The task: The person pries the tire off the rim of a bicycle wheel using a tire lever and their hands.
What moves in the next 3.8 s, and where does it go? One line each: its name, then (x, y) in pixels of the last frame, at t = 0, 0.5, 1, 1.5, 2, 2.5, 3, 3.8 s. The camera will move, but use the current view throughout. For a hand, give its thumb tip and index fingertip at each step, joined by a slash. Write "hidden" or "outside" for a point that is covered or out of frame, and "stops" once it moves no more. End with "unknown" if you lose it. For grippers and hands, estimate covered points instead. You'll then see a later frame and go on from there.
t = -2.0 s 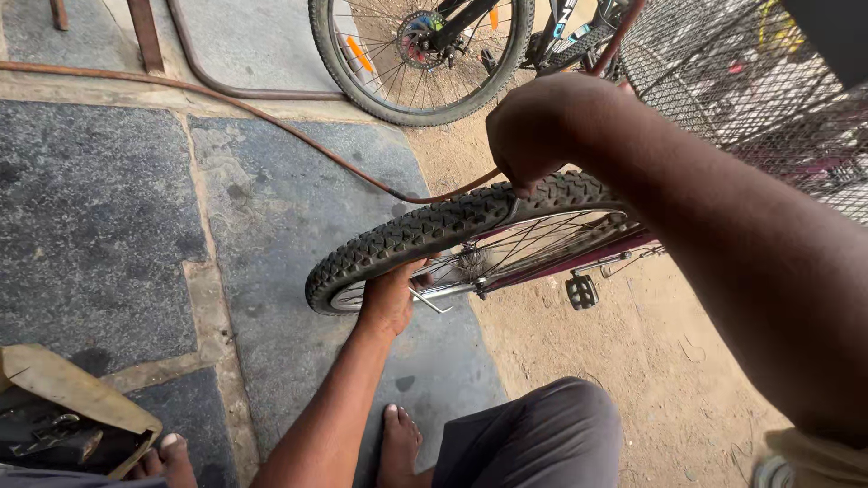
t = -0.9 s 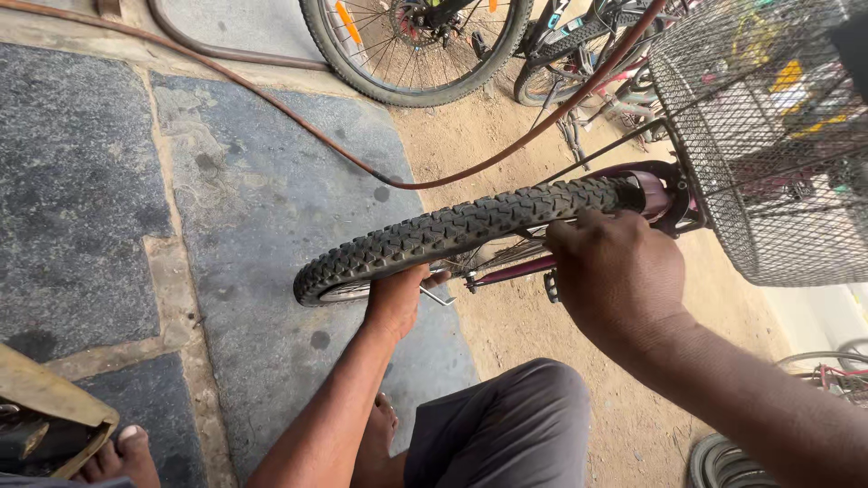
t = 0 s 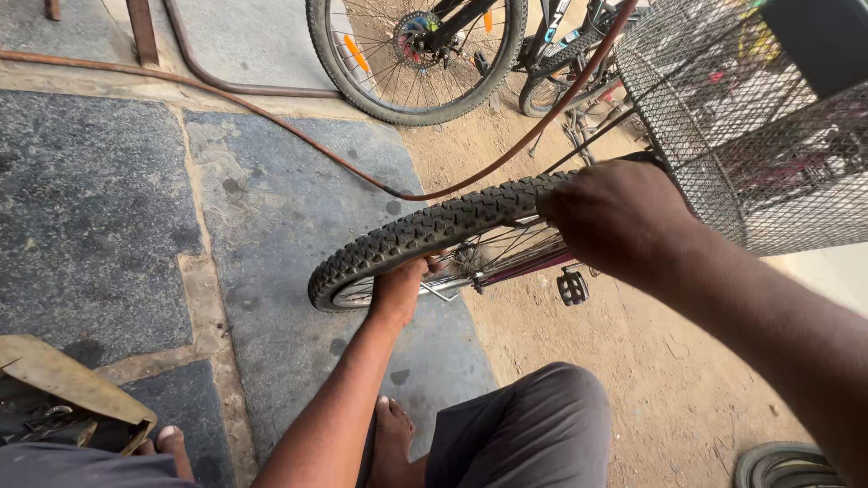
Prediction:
metal tire lever: (518, 225) (529, 204) (529, 223) (526, 225) (526, 231) (519, 238) (499, 236) (403, 343)
metal tire lever: (434, 290) (441, 295) (447, 292) (452, 292) (451, 289) (438, 282) (418, 273) (391, 273)
bicycle wheel with knobby black tire: (464, 244) (461, 245) (458, 242) (457, 242) (462, 240) (467, 241) (457, 235) (445, 234)
left hand: (425, 256)/(439, 253) (435, 254)/(443, 254) (445, 255)/(450, 255) (449, 259)/(454, 258) (443, 257)/(447, 253) (426, 256)/(435, 248) (409, 250)/(417, 236) (388, 251)/(397, 232)
right hand: (561, 217)/(575, 224) (537, 191)/(538, 202) (555, 222)/(556, 234) (561, 218)/(567, 231) (550, 258)/(546, 242) (533, 270)/(532, 239) (497, 243)/(499, 243) (422, 342)/(418, 351)

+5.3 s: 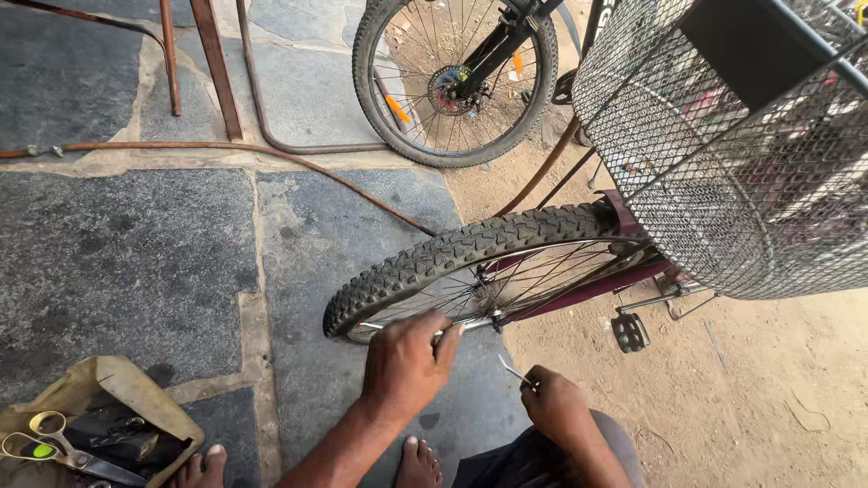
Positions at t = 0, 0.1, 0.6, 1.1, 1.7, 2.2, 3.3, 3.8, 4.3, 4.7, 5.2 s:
metal tire lever: (519, 375) (505, 362) (490, 317) (469, 252) (477, 274) (484, 292) (485, 250) (493, 264) (481, 275) (502, 300) (506, 318)
bicycle wheel with knobby black tire: (468, 275) (469, 273) (468, 274) (457, 284) (451, 284) (465, 286) (459, 283) (456, 284) (463, 282) (468, 276) (470, 267)
left hand: (453, 341)/(434, 340) (457, 312)/(436, 289) (455, 276)/(442, 227) (457, 274)/(444, 229) (460, 274)/(448, 245) (463, 281)/(445, 242) (470, 279)/(444, 256) (478, 279)/(454, 258) (470, 276)/(445, 254) (471, 287)/(450, 237) (486, 356)/(474, 329)
right hand: (528, 378)/(529, 375) (521, 373)/(516, 366) (512, 257)/(510, 260) (479, 230)/(482, 229) (479, 275)/(485, 279) (511, 328)/(503, 295) (490, 228)/(500, 239) (514, 261)/(524, 270) (502, 300)/(504, 294) (515, 322)/(520, 305) (494, 340)/(492, 351)

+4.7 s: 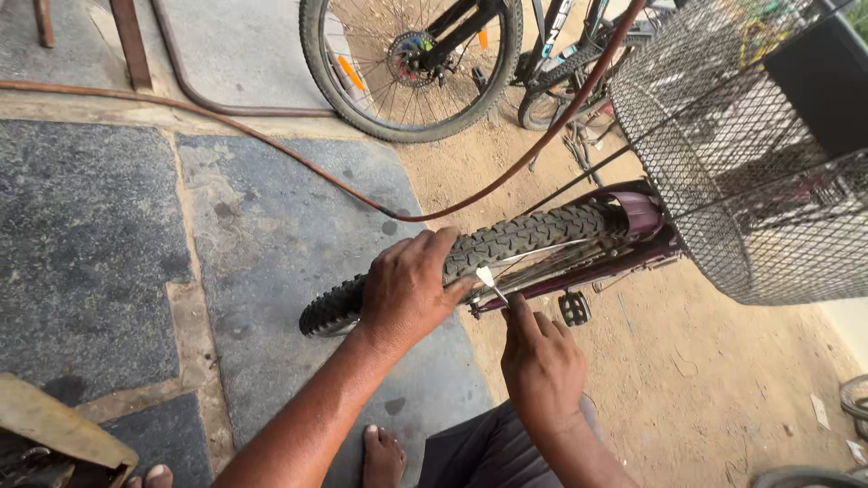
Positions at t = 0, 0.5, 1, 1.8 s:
metal tire lever: (498, 291) (498, 308) (409, 312) (428, 240)
left hand: (474, 281)/(454, 229) (490, 351)/(476, 324) (408, 324)/(395, 321) (418, 243)/(387, 246)
right hand: (511, 313)/(515, 296) (479, 329)/(476, 339) (480, 280)/(488, 254) (457, 227)/(449, 239)

